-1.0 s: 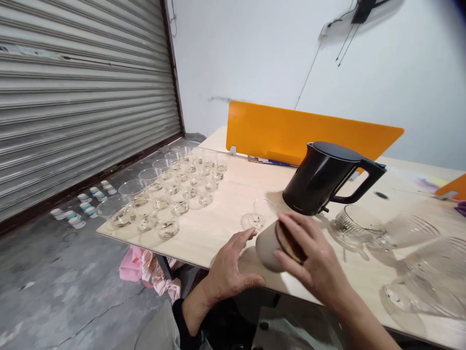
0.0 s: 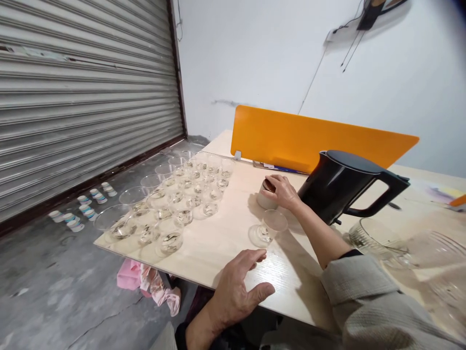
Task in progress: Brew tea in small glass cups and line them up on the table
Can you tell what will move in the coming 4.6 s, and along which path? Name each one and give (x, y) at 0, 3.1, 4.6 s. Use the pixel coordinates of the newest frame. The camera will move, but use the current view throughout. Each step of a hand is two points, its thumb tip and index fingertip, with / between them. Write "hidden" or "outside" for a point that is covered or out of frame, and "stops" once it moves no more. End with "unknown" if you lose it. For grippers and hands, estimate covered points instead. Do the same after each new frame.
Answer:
black electric kettle: (338, 189) (378, 289) (380, 283)
left hand: (275, 290)/(269, 252) (354, 322)/(321, 255) (346, 309)/(316, 243)
right hand: (262, 190)/(263, 177) (379, 201)/(412, 220) outside

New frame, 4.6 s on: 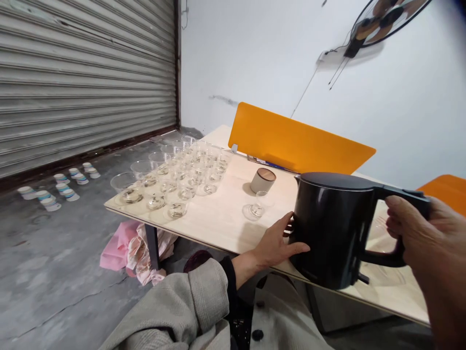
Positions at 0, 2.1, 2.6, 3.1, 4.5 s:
black electric kettle: (333, 229) (305, 182) stops
left hand: (311, 249)/(295, 213) (271, 227)/(269, 216) (249, 205)/(245, 190) (252, 217)/(253, 198) unknown
right hand: (387, 199)/(392, 212) (344, 172)/(344, 168) (330, 189)/(335, 179) (267, 213)/(264, 200) (265, 223)/(270, 212)

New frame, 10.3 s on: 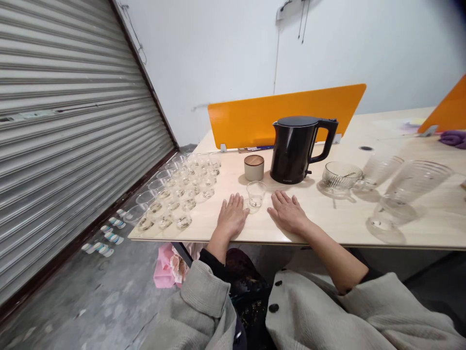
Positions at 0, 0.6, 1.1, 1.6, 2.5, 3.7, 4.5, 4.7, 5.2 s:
thin gold spoon: (346, 175) (346, 175) (346, 175) (346, 175) hidden (260, 185) (279, 172) (308, 160) (342, 177)

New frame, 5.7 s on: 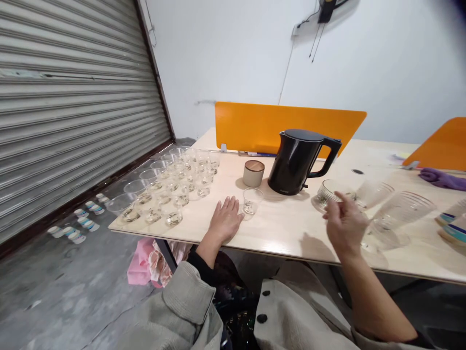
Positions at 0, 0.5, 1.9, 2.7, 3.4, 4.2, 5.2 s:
right hand: (331, 201)/(334, 191) (259, 219)/(266, 205) stops

